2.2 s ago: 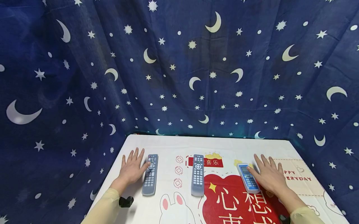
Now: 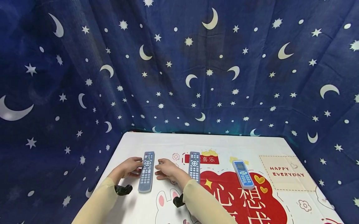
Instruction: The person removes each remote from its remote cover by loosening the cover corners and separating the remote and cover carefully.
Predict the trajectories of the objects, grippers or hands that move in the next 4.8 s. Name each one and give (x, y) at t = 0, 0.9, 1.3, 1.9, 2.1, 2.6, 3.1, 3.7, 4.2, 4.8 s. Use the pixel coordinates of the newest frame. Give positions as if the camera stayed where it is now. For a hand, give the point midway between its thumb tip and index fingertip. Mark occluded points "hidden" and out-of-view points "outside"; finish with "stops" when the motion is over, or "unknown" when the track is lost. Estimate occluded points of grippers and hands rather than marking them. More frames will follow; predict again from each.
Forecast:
black remote control: (147, 172) (150, 169) (153, 164) (156, 156) (157, 155) (157, 154) (157, 155) (154, 167) (155, 176) (156, 180)
translucent silicone remote cover: (147, 172) (150, 169) (153, 165) (156, 156) (157, 155) (157, 155) (157, 156) (154, 167) (155, 177) (156, 181)
left hand: (143, 163) (148, 161) (150, 157) (153, 151) (153, 151) (153, 152) (152, 154) (151, 163) (153, 172) (154, 174)
right hand: (157, 165) (155, 165) (157, 159) (160, 154) (160, 153) (160, 153) (161, 155) (159, 167) (162, 169) (161, 174)

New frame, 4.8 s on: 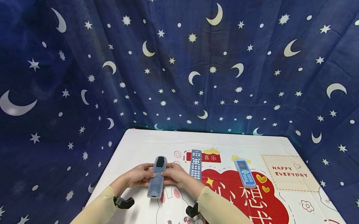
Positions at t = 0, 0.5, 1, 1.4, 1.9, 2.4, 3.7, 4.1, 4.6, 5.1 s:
black remote control: (158, 177) (158, 170) (158, 163) stops
translucent silicone remote cover: (157, 178) (158, 171) (158, 164) (159, 160) (159, 160) (158, 161) stops
left hand: (156, 172) (156, 165) (156, 158) (156, 156) (156, 155) (154, 147) stops
right hand: (163, 171) (163, 165) (162, 157) (163, 154) (163, 155) (162, 148) (160, 141) stops

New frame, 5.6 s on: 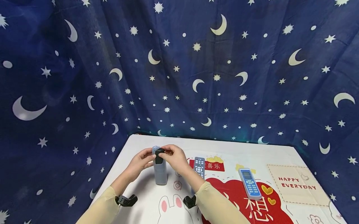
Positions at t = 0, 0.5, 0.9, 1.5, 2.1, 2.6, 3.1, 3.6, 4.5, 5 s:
translucent silicone remote cover: (160, 169) (160, 169) (160, 169) (160, 173) stops
left hand: (155, 153) (154, 149) (154, 148) (156, 166) (151, 158) (151, 156) (165, 163) (168, 165) (155, 166) (156, 162)

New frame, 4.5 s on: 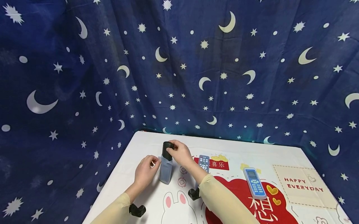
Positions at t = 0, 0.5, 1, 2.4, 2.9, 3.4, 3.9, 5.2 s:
left hand: (160, 163) (162, 158) (159, 158) (167, 165) (172, 168) (162, 168) (158, 166) (159, 169)

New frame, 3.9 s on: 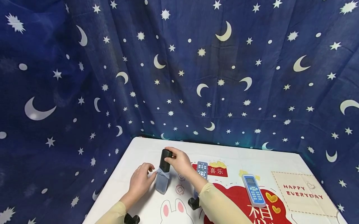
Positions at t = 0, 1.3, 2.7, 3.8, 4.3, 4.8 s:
left hand: (156, 172) (157, 175) (167, 180) (163, 175) (166, 179) (166, 180)

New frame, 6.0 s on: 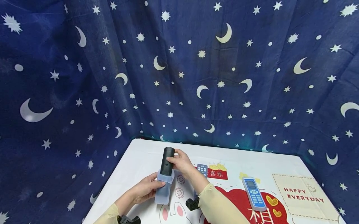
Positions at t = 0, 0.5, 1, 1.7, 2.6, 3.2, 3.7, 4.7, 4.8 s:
left hand: (166, 179) (167, 182) (167, 184) (166, 185) (166, 186) (167, 181) (167, 180) (168, 186) (167, 186)

